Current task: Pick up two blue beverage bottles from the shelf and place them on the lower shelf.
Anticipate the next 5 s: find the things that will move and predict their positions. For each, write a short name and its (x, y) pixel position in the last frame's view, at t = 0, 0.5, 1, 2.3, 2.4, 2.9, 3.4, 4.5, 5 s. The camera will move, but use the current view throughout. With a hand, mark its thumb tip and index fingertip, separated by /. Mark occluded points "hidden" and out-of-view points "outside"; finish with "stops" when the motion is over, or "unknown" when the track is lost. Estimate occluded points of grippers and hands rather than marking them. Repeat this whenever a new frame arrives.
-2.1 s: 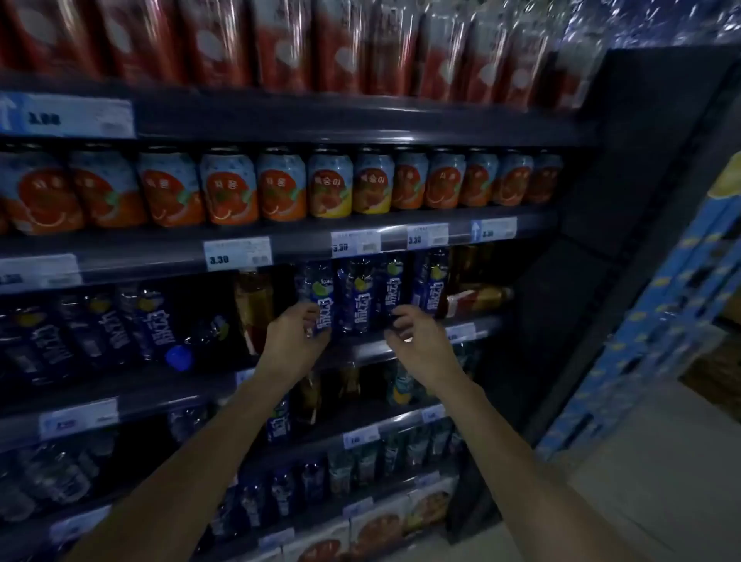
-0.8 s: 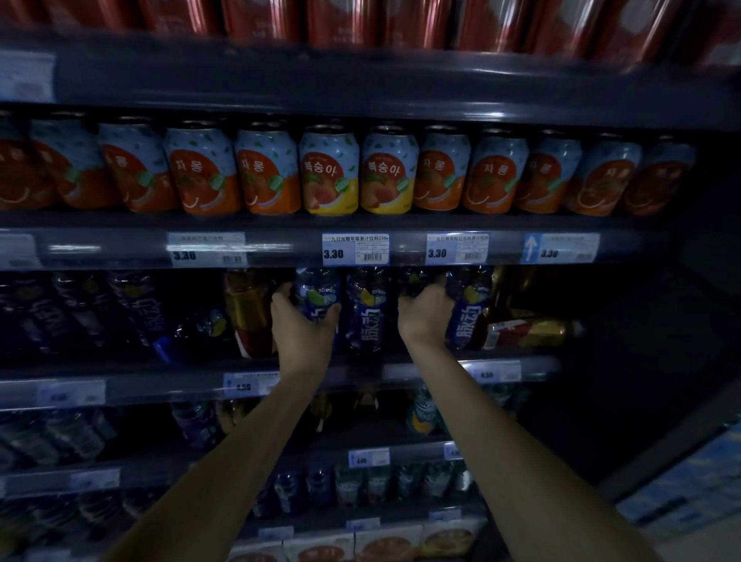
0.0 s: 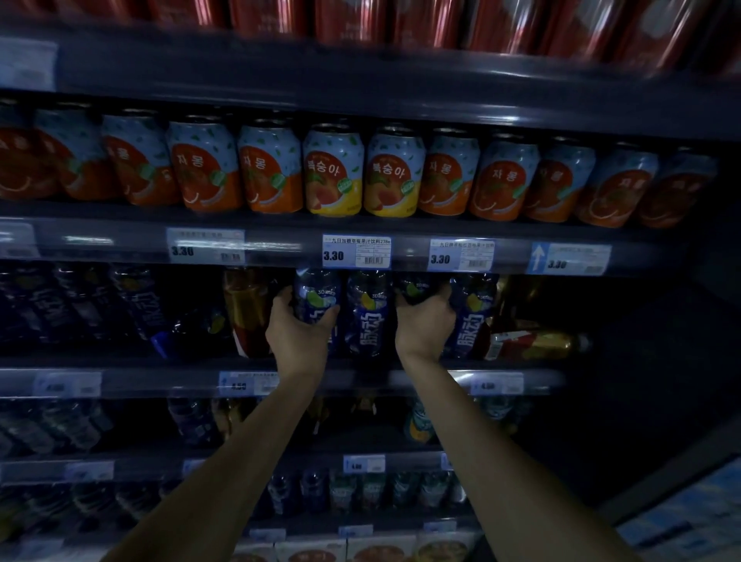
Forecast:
blue bottle with lime label: (317, 306) (316, 306) (314, 318) (115, 473) (93, 484) (10, 505) (10, 469) (28, 462) (72, 438)
blue bottle with lime label: (416, 297) (422, 306) (428, 331) (156, 497) (116, 505) (16, 502) (32, 451) (31, 440) (36, 437)
left hand: (334, 305)/(288, 287) (336, 306)/(288, 288) (339, 329)/(289, 301) (149, 485)/(110, 456) (126, 495)/(90, 469) (48, 514)/(9, 492) (46, 478)/(7, 464) (62, 469)/(28, 454) (107, 445)/(71, 434)
right hand: (396, 291)/(439, 285) (395, 307)/(442, 293) (397, 332)/(437, 309) (205, 471)/(257, 442) (175, 483)/(227, 452) (91, 488)/(139, 456) (98, 442)/(134, 416) (113, 428)/(154, 402) (160, 461)/(170, 447)

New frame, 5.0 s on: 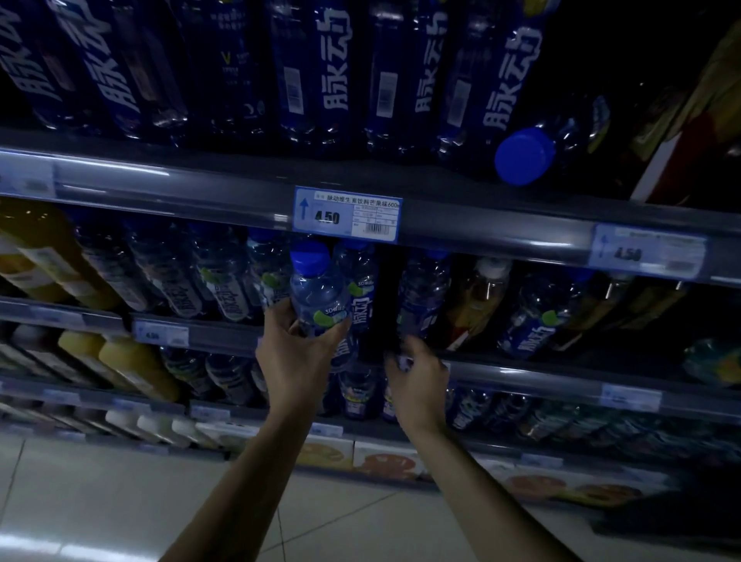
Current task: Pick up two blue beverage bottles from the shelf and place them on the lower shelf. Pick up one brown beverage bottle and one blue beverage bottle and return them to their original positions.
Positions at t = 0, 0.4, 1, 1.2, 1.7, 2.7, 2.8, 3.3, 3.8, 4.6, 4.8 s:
blue bottle with lime label: (322, 304) (318, 298) (342, 284) (349, 278) (359, 281) (359, 284) (359, 284) (359, 284) (359, 284) (359, 284) hidden
brown bottle with white cap: (692, 133) (692, 133) (692, 133) (692, 133) (692, 133) (692, 133) (692, 133) (692, 133) (692, 133) (692, 133) (687, 94)
left hand: (349, 322)/(306, 300) (344, 313)/(303, 292) (365, 293)/(327, 276) (372, 286)/(331, 270) (381, 306)/(339, 272) (368, 307)/(333, 289) (368, 309)/(334, 294) (413, 350)/(398, 327) outside outside outside/(696, 3)
right hand: (389, 352)/(393, 337) (370, 338)/(363, 317) (375, 348)/(380, 317) (389, 355)/(397, 326) (397, 367)/(406, 335) (404, 361)/(419, 334) (409, 356)/(422, 329) (509, 356)/(517, 337) outside outside outside

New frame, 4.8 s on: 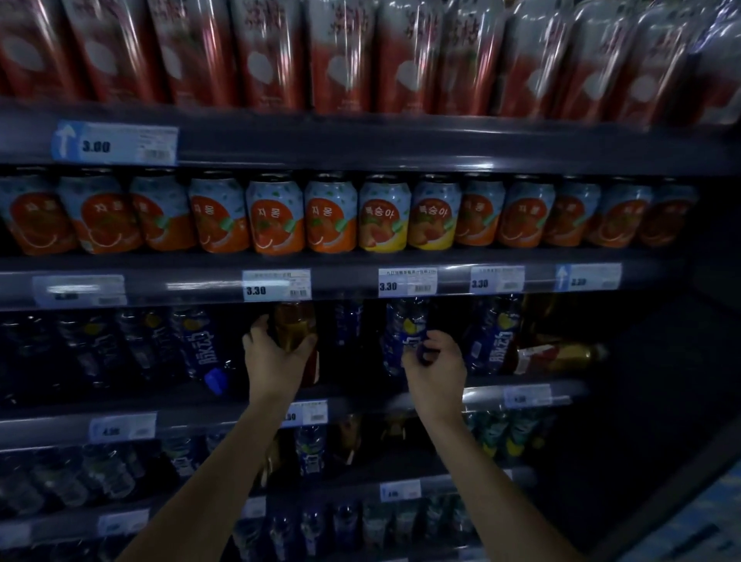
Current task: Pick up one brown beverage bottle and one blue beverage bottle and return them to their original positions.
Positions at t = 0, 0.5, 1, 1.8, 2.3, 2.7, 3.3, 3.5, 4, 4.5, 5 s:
brown bottle with white cap: (296, 336) (294, 338) (296, 340) (351, 334) (405, 363) (437, 364) (455, 336) (450, 333) (442, 332) stops
blue bottle with mango label: (405, 334) (408, 333) (406, 334) (446, 346) (487, 396) (545, 413) (559, 392) (550, 386) (542, 381) (470, 372) (321, 368)
left hand: (314, 334)/(267, 315) (315, 331)/(273, 310) (315, 326)/(276, 312) (369, 317)/(347, 311) (430, 363)/(410, 340) (462, 366)/(437, 340) (478, 328)/(450, 306) (472, 323)/(445, 303) (463, 326)/(422, 303) (347, 373)/(324, 354) (264, 405)/(246, 384)
right hand: (407, 348)/(425, 332) (394, 333)/(435, 317) (386, 338)/(412, 322) (424, 348)/(452, 337) (464, 408)/(492, 395) (517, 425)/(549, 413) (533, 400)/(562, 391) (525, 395)/(556, 383) (517, 392)/(547, 377) (444, 388)/(479, 365) (295, 389)/(328, 361)

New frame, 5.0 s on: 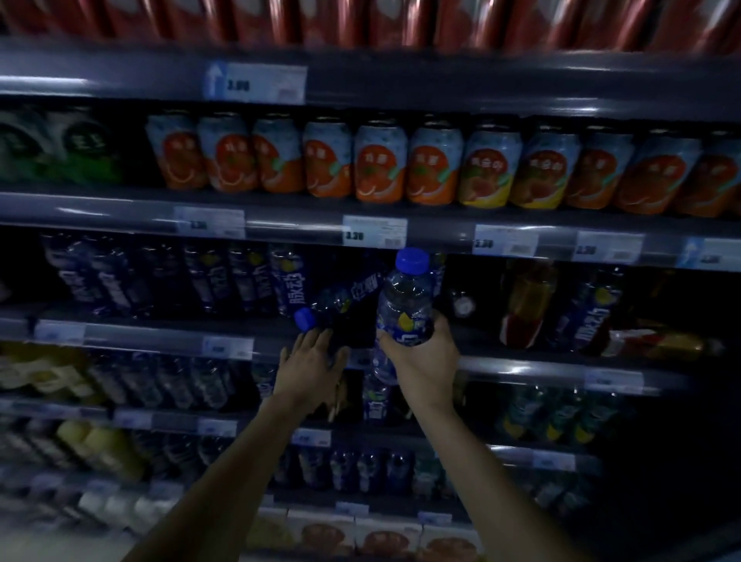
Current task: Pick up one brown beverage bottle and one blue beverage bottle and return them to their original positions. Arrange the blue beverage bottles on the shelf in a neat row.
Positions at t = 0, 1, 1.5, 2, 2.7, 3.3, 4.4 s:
blue bottle with mango label: (404, 317) (396, 292) stops
blue bottle with mango label: (339, 298) (339, 298) (339, 298) (334, 301) (333, 300) (317, 288) (330, 287)
left hand: (345, 346)/(328, 326) (342, 355)/(329, 331) (344, 355)/(329, 332) (315, 322)/(286, 307) (315, 320)/(300, 308) (294, 279)/(273, 262) (325, 248)/(310, 246)
right hand: (379, 333)/(412, 311) (377, 287)/(409, 278) (377, 289)/(408, 274) (384, 302)/(415, 282) (394, 343)/(413, 329) (397, 350)/(409, 341) (400, 354)/(408, 342)

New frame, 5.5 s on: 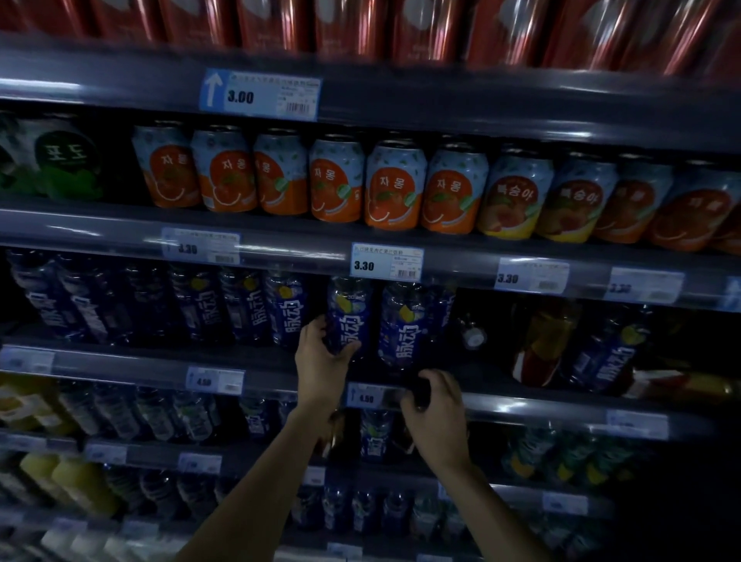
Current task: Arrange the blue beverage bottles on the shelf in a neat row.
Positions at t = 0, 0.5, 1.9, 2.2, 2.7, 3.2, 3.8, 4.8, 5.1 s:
blue bottle with mango label: (403, 326) (403, 326) (383, 320) stops
blue bottle with mango label: (347, 317) (341, 313) (331, 314) stops
left hand: (357, 340)/(325, 315) (345, 336)/(314, 314) (346, 346)/(308, 326) (346, 356)/(317, 343) (382, 359)/(360, 345) (380, 369)/(358, 355) (377, 372)/(352, 357) (388, 378)/(364, 359) (394, 377)/(370, 360)
right hand: (406, 391)/(419, 374) (408, 383)/(421, 365) (365, 346)/(395, 341) (407, 342)/(419, 341) (431, 321)/(452, 302) (425, 321)/(452, 297) (417, 327)/(441, 313) (409, 333)/(451, 324) (436, 344)/(464, 331)

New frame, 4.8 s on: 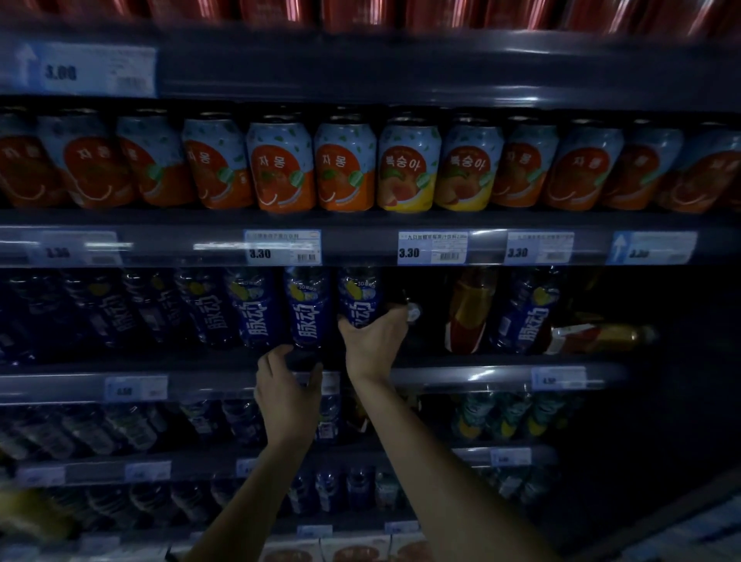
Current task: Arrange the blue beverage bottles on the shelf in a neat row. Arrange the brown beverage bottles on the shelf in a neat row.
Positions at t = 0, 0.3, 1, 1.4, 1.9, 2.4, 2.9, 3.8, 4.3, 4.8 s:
brown bottle with white cap: (411, 306) (411, 306) (411, 305) (411, 310) (418, 317) (429, 311) (428, 308) (422, 302) (417, 306) (416, 304)
left hand: (318, 364)/(291, 348) (323, 362)/(298, 348) (327, 368)/(303, 353) (327, 369)/(303, 355) (338, 371)/(309, 354) (363, 375)/(336, 345) (408, 356)/(396, 312) (440, 369)/(412, 319) (422, 366)/(394, 328) (433, 340)/(416, 316)
right hand: (337, 316)/(378, 303) (361, 325)/(392, 309) (404, 322)/(419, 309) (399, 321)/(411, 317) (409, 335)/(420, 333) (430, 317)/(452, 299) (435, 289)/(468, 269) (420, 322)/(444, 298) (452, 328)/(467, 309) (463, 323)/(485, 309)

